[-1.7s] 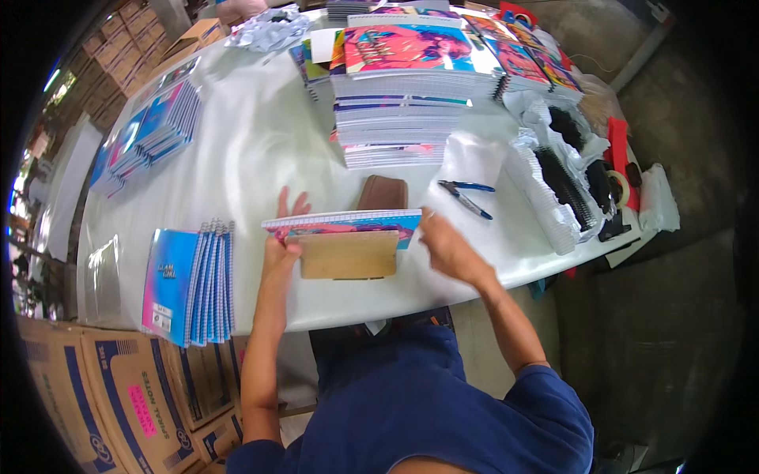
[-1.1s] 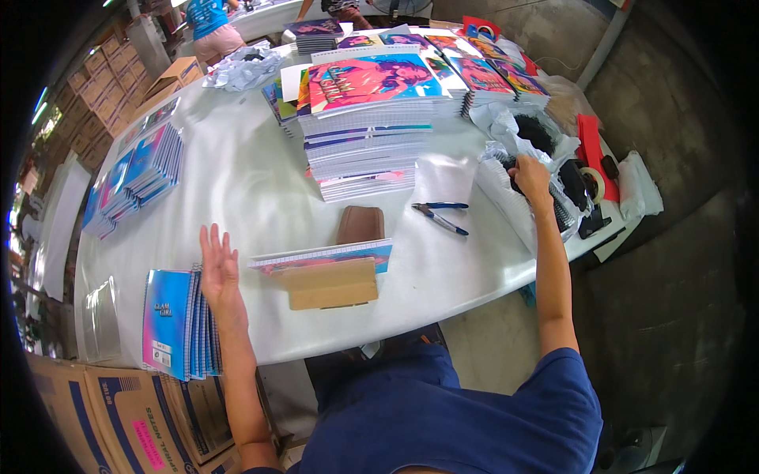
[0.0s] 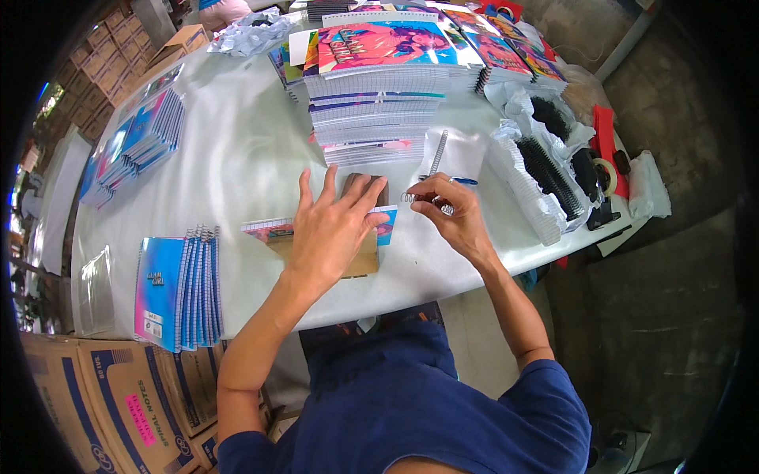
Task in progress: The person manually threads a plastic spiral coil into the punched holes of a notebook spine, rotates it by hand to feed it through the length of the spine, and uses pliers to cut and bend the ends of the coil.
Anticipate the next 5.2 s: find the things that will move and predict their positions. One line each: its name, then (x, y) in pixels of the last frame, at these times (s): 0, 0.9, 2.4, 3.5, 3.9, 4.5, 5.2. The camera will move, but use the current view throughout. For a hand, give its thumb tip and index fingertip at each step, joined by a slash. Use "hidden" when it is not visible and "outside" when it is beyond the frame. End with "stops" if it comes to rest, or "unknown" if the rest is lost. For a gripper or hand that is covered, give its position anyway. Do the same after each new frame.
black spiral coil: (433, 204) (421, 210) (431, 211) (424, 214) (396, 215) (393, 204) (363, 209)
brown rubbing pad: (365, 187) (365, 187) (399, 201) (363, 203) (365, 199) (341, 195) (321, 197)
left hand: (380, 219)/(384, 174) (379, 226)/(383, 184) (379, 221)/(359, 147) (361, 234)/(342, 158) (350, 230)/(331, 157) (331, 234)/(306, 158) (307, 233)/(281, 167)
right hand: (413, 206)/(410, 193) (406, 220)/(399, 209) (416, 193)/(393, 187) (392, 210)/(374, 203) (399, 191)/(375, 192) (359, 198)/(348, 193) (346, 200)/(333, 197)

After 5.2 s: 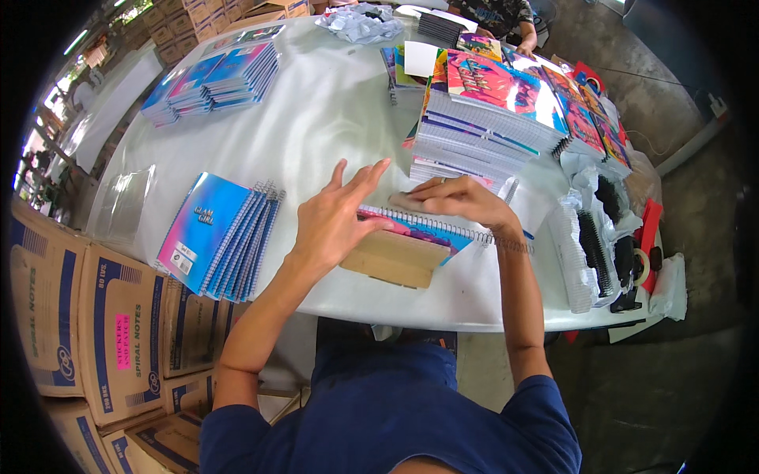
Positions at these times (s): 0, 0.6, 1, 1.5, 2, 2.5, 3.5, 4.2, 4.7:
pink and blue Glam Girl notebook: (401, 230) (399, 229) (399, 227) (401, 227) (418, 188) (387, 213) (211, 169) (171, 216) (201, 235)
black spiral coil: (444, 226) (425, 228) (418, 220) (409, 216) (393, 171) (425, 225) (211, 149) (181, 206) (171, 229)
brown rubbing pad: (413, 201) (396, 201) (401, 186) (388, 193) (430, 207) stops
blue-handled pliers: (525, 233) (525, 233) (525, 233) (525, 233) (525, 233) (525, 233) (540, 227) (535, 243) (535, 243)
left hand: (384, 228)/(387, 160) (370, 219)/(333, 153) (360, 211)/(323, 152) (355, 204)/(339, 160) (309, 194)/(317, 130) (411, 252)/(422, 213) (184, 195)/(180, 153) (144, 182)/(159, 148) (189, 229)/(193, 200)
right hand: (435, 213)/(418, 205) (417, 203)/(398, 197) (435, 178)/(403, 184) (401, 198)/(394, 194) (506, 228)/(503, 215) (509, 249)/(515, 223) (538, 233)/(542, 219) (216, 219)/(212, 190) (471, 90)/(472, 65)

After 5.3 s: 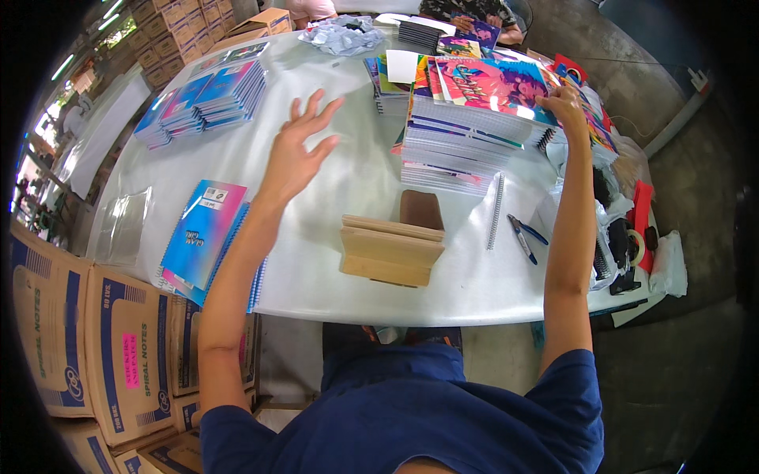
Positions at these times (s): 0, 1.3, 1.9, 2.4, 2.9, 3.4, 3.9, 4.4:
pink and blue Glam Girl notebook: (492, 87) (421, 234) (394, 235) (391, 234) (390, 237) (401, 233) stops
black spiral coil: (495, 212) (490, 202) (494, 239) (495, 248) (479, 248) (488, 244) (481, 240) (470, 236)
brown rubbing pad: (420, 210) (420, 210) (420, 210) (420, 210) (412, 208) (460, 225) (447, 218) (435, 212)
left hand: (334, 142)/(335, 98) (424, 239)/(414, 163) (453, 243)/(463, 209) (459, 248)/(473, 215) (466, 263)/(480, 218) (447, 252)/(459, 180) (435, 248)/(448, 177) (422, 243)/(432, 174)
right hand: (537, 97)/(553, 102) (490, 209)/(483, 200) (475, 242)/(471, 226) (483, 247)/(477, 235) (426, 226)/(410, 212) (476, 236)/(455, 225) (466, 226)/(444, 222) (447, 216)/(428, 213)

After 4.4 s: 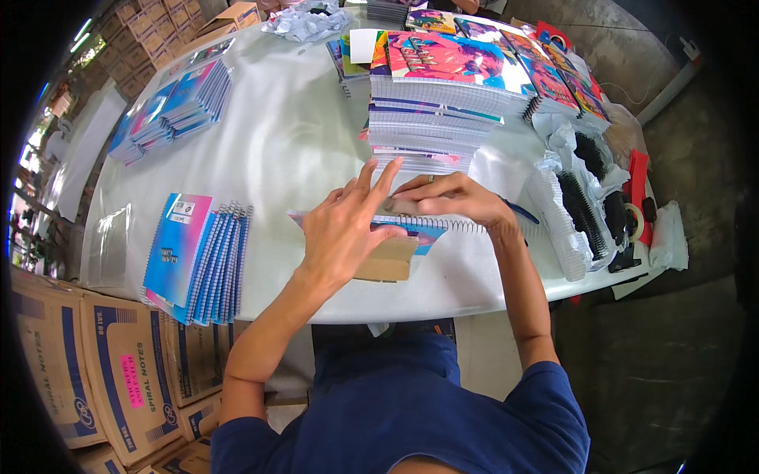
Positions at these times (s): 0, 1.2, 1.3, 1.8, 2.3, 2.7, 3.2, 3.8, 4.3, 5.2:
pink and blue Glam Girl notebook: (370, 229) (369, 228) (372, 227) (364, 227) (367, 225) (370, 221) (345, 212) (336, 208) (254, 210) (172, 257)
pink and blue Glam Girl notebook: (448, 58) (448, 58) (448, 58) (448, 58) (448, 58) (448, 58) (448, 58) (448, 58) (448, 58) (464, 54)
black spiral coil: (451, 225) (412, 218) (409, 216) (388, 216) (377, 213) (369, 210) (381, 228) (383, 211) (233, 182) (196, 257)
brown rubbing pad: (406, 205) (364, 197) (374, 190) (345, 195) (331, 196) (370, 189) (403, 197) stops
blue-handled pliers: (522, 212) (522, 212) (522, 212) (522, 212) (522, 212) (522, 212) (509, 210) (406, 277) (466, 197) (487, 214)
left hand: (397, 237)/(400, 162) (351, 232)/(338, 158) (347, 231)/(331, 154) (335, 220)/(285, 155) (324, 214)/(273, 162) (313, 210)/(325, 187) (362, 295)/(365, 230) (374, 251)/(370, 208) (230, 217)/(214, 165) (247, 240)/(224, 186)
right hand: (420, 207)/(403, 203) (368, 201)/(361, 195) (407, 178)/(374, 182) (361, 190)/(344, 192) (348, 185)/(339, 190) (373, 201)/(367, 184) (509, 227)/(517, 205) (406, 290)/(405, 258) (473, 208)/(471, 194) (510, 75)/(515, 70)

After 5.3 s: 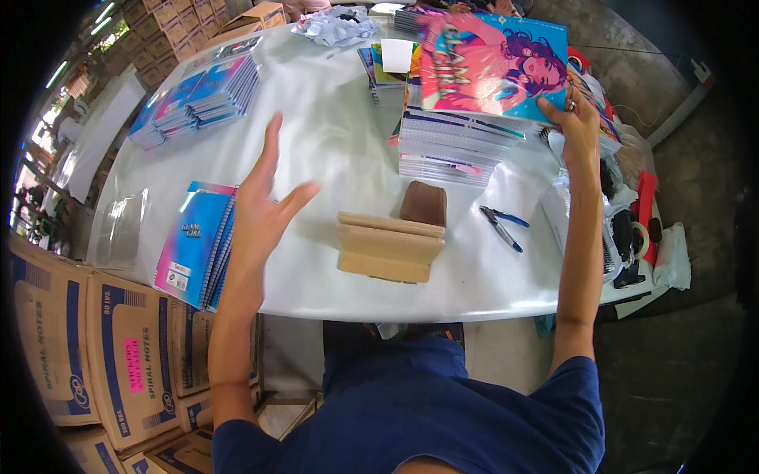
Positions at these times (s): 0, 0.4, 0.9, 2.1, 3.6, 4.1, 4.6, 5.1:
pink and blue Glam Girl notebook: (492, 66) (433, 219) (398, 229) (392, 228) (387, 237) (391, 236) (392, 232) (397, 231)
black spiral coil: hidden hidden hidden (498, 236) (502, 248) (490, 237) (486, 233) (473, 230)
brown rubbing pad: (423, 204) (423, 204) (423, 204) (423, 204) (470, 196) (467, 213) (451, 204) (444, 203)
left hand: (320, 178)/(282, 118) (377, 208)/(396, 186) (329, 230)/(292, 181) (459, 236)/(469, 201) (452, 252)/(459, 179) (448, 249)/(444, 168) (422, 239)/(421, 162) (403, 234)/(406, 158)
right hand: (539, 101)/(545, 93) (455, 244)/(462, 235) (570, 201)/(567, 184) (483, 234)/(479, 225) (491, 209)/(465, 198) (499, 223)/(468, 215) (469, 216)/(446, 211) (481, 204)/(448, 203)

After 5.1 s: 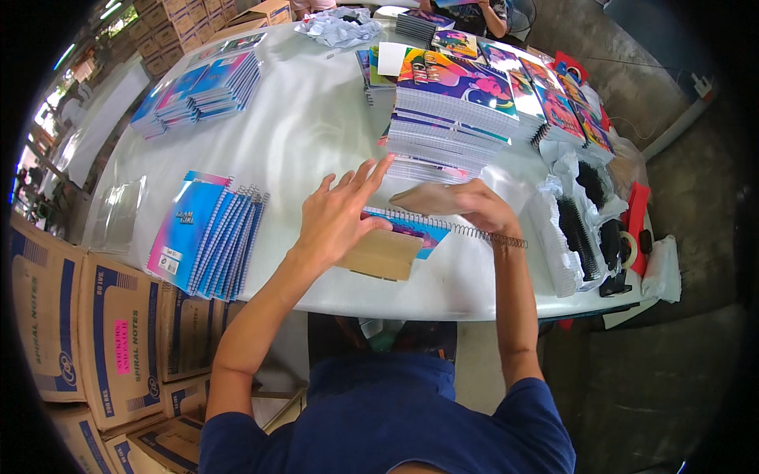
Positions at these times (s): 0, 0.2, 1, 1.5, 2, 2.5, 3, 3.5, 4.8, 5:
pink and blue Glam Girl notebook: (379, 226) (378, 224) (380, 222) (385, 222) (386, 216) (378, 224) (376, 210) (345, 202) (198, 231) (197, 238)
black spiral coil: (451, 226) (441, 222) (402, 215) (389, 211) (387, 203) (415, 243) (417, 221) (356, 194) (164, 235) (166, 237)
brown rubbing pad: (422, 199) (414, 195) (372, 193) (357, 193) (417, 192) (423, 195) (429, 199) stops
blue-handled pliers: (497, 227) (497, 227) (497, 227) (497, 227) (497, 227) (486, 229) (451, 297) (345, 306) hidden hidden
left hand: (385, 229)/(389, 155) (377, 227)/(381, 156) (356, 213)/(297, 154) (351, 209)/(295, 157) (343, 193)/(358, 183) (399, 272)/(403, 222) (392, 260)/(419, 226) (308, 210)/(332, 169) (165, 211)/(174, 198) (172, 210)/(185, 213)
right hand: (459, 201)/(427, 200) (437, 202)/(413, 203) (389, 196)/(380, 195) (383, 195)/(375, 193) (419, 219)/(413, 191) (490, 238)/(501, 219) (439, 299)/(440, 268) (369, 296)/(360, 269) (190, 159)/(214, 155) (191, 177)/(230, 188)

